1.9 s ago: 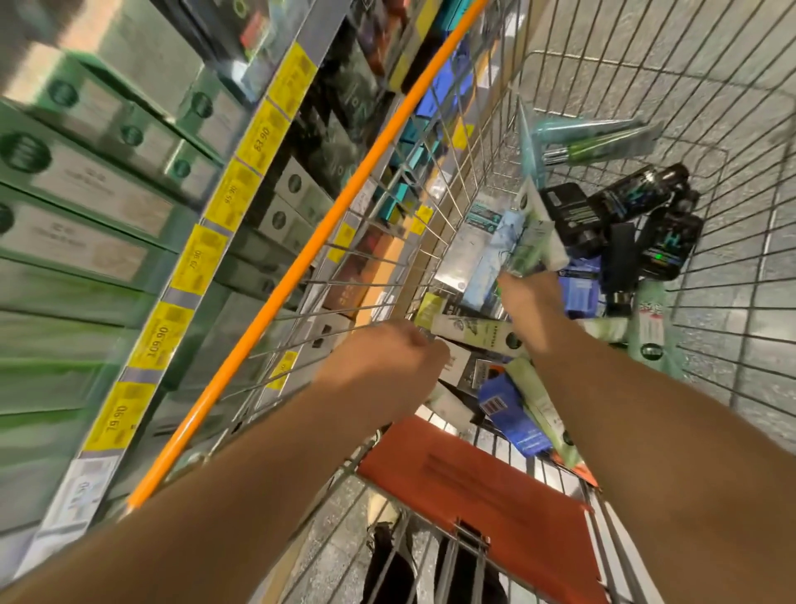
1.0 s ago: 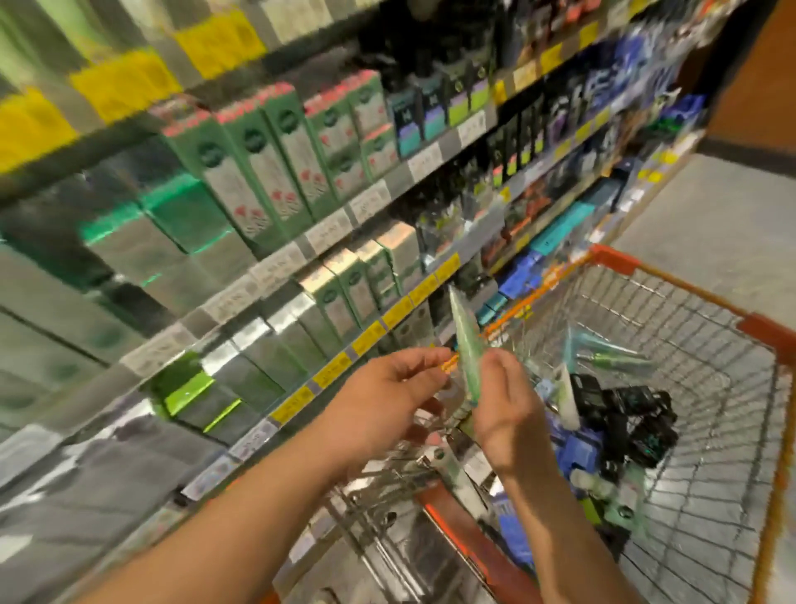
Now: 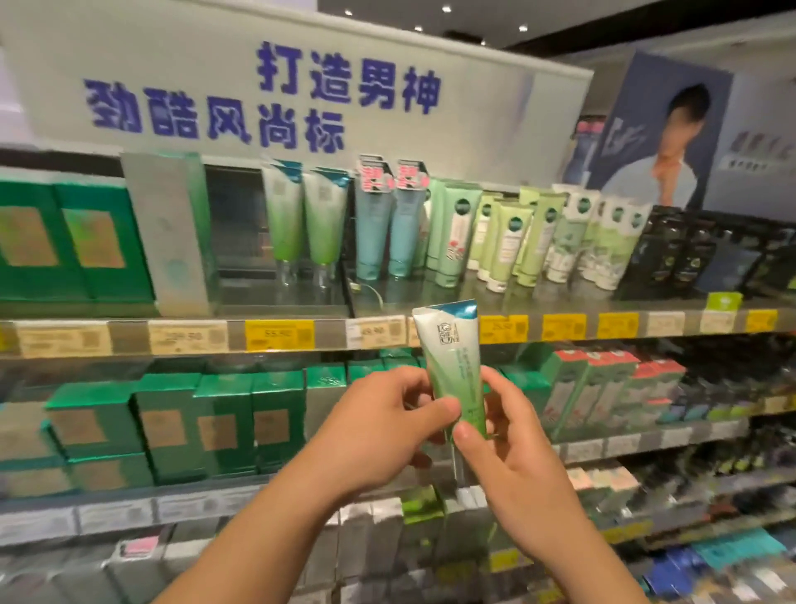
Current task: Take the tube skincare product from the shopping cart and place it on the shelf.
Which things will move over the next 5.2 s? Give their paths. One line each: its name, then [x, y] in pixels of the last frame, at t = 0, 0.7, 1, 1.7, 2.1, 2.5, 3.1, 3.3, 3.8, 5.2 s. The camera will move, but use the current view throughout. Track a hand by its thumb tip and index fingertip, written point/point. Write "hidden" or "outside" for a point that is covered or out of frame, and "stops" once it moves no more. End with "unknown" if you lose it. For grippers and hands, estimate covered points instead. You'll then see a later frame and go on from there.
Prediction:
green and white tube with silver cap: [454, 367] [286, 204] [274, 219] [285, 223] [282, 224] stops
left hand: [450, 398]/[460, 394] [256, 281]/[253, 233] [242, 270]/[236, 233] [242, 274]/[240, 244] [226, 270]/[235, 239] [229, 274]/[246, 245] [375, 341]/[392, 320] [471, 406]/[480, 386] [705, 564]/[709, 535] outside
right hand: [447, 416]/[464, 366] [268, 271]/[286, 244] [268, 281]/[287, 268] [265, 273]/[286, 259] [258, 273]/[289, 250] [276, 261]/[304, 236] [410, 329]/[412, 324] [495, 394]/[492, 387] [743, 556]/[727, 541] outside

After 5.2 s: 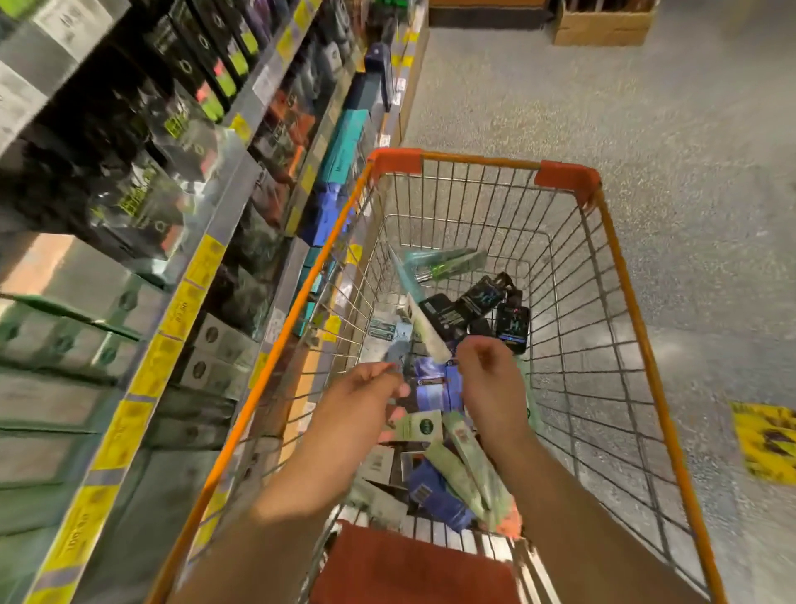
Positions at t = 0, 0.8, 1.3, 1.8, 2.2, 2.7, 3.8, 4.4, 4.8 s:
green and white tube with silver cap: [453, 266] [453, 266] [446, 280] [450, 292] [432, 328] [292, 349] hidden hidden hidden
left hand: [397, 372]/[402, 369] [392, 356]/[400, 352] [400, 359]/[407, 365] [404, 365]/[410, 371] [394, 347]/[405, 349] [137, 309]/[149, 284] unknown
right hand: [463, 342]/[462, 344] [473, 291]/[470, 253] [469, 292]/[457, 267] [464, 313]/[471, 285] [434, 354]/[447, 325] [305, 402]/[305, 316] unknown

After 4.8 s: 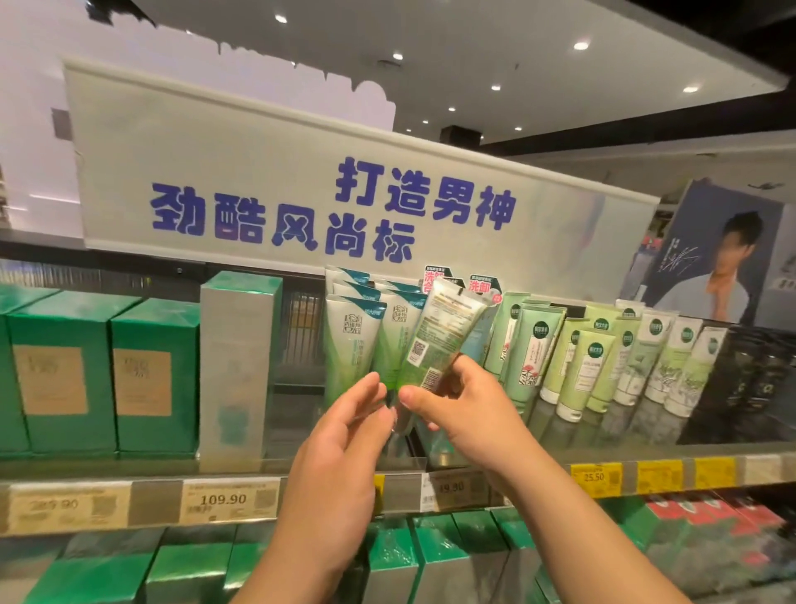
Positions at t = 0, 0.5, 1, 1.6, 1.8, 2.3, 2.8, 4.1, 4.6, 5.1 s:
green and white tube with silver cap: [438, 342] [419, 377] [416, 355] [406, 358] [410, 358] [405, 358] [423, 356] [408, 359] [408, 359] hidden
left hand: [393, 404]/[387, 370] [424, 407]/[406, 356] [421, 410]/[392, 355] [422, 404]/[392, 357] [424, 408]/[397, 359] [367, 396]/[374, 384] [364, 399]/[333, 335] [381, 414]/[361, 363] [555, 495]/[544, 440] outside
right hand: [399, 389]/[413, 371] [413, 414]/[411, 381] [387, 407]/[421, 392] [401, 421]/[415, 415] [410, 417]/[418, 410] [388, 419]/[417, 412] [384, 415]/[404, 401] [429, 383]/[438, 375] [594, 472]/[584, 466] outside

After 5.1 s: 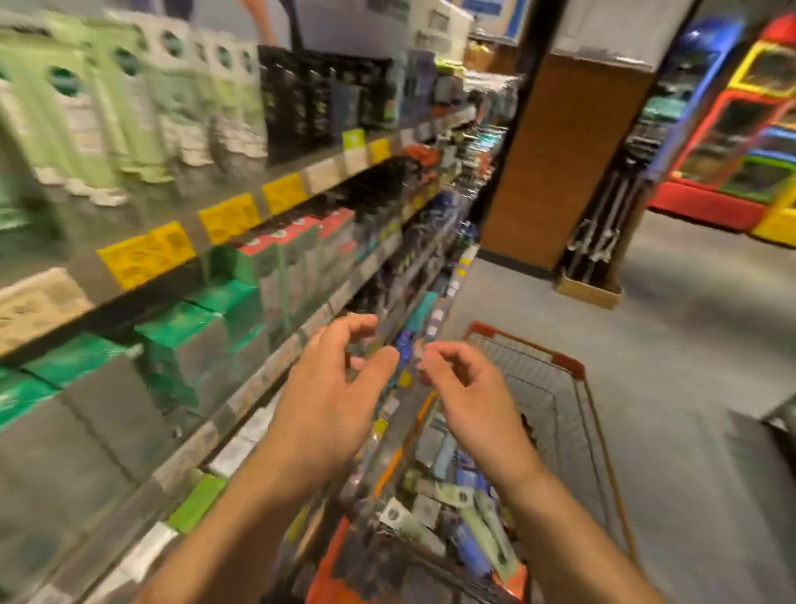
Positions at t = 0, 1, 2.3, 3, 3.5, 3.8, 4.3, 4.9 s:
blue tube with pink sticker: hidden [501, 375] [469, 382] [507, 372] [491, 310] [421, 276] [214, 220] outside
left hand: [400, 349]/[391, 325] [478, 414]/[477, 417] [454, 411]/[458, 416] [499, 368]/[485, 371] [478, 329]/[486, 329] [409, 307]/[422, 286] [217, 278]/[196, 229] outside
right hand: [430, 359]/[426, 360] [496, 453]/[492, 458] [465, 394]/[465, 399] [502, 387]/[495, 386] [483, 329]/[472, 322] [412, 303]/[403, 290] [235, 273]/[194, 246] outside

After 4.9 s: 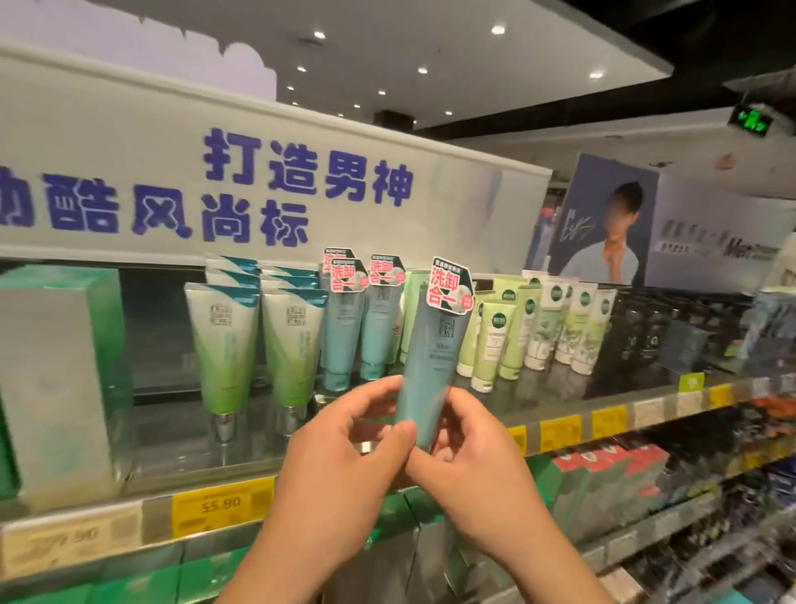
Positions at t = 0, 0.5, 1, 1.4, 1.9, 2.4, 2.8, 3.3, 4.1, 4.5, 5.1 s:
blue tube with pink sticker: [432, 357] [371, 329] [365, 336] [363, 337] [363, 333] [354, 340] stops
left hand: [406, 429]/[410, 383] [322, 400]/[334, 376] [308, 402]/[323, 382] [305, 406]/[326, 385] [304, 410]/[327, 386] [394, 423]/[412, 405] [591, 507]/[612, 498] outside outside outside outside
right hand: [394, 445]/[402, 409] [336, 402]/[361, 370] [333, 401]/[358, 367] [330, 400]/[358, 366] [339, 384]/[384, 336] [442, 377]/[454, 360] [629, 490]/[627, 482] outside outside outside outside

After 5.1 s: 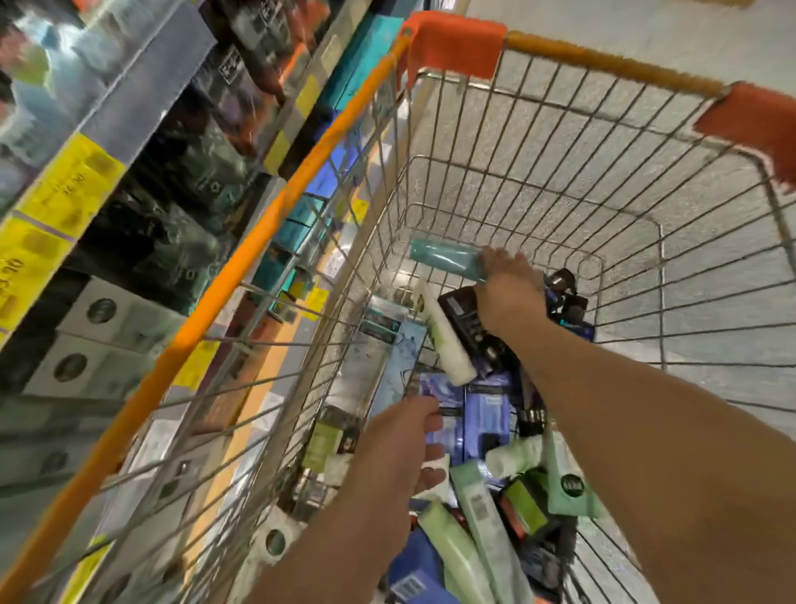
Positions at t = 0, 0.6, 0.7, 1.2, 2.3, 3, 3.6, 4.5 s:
blue tube with pink sticker: [455, 259] [433, 270] [434, 271] [489, 301] hidden hidden hidden hidden
left hand: [430, 396]/[439, 405] [417, 383]/[427, 393] [417, 373]/[426, 380] [448, 322]/[424, 268] unknown
right hand: [483, 292]/[486, 254] [482, 282]/[478, 274] [474, 279]/[472, 271] [496, 269]/[498, 274] unknown

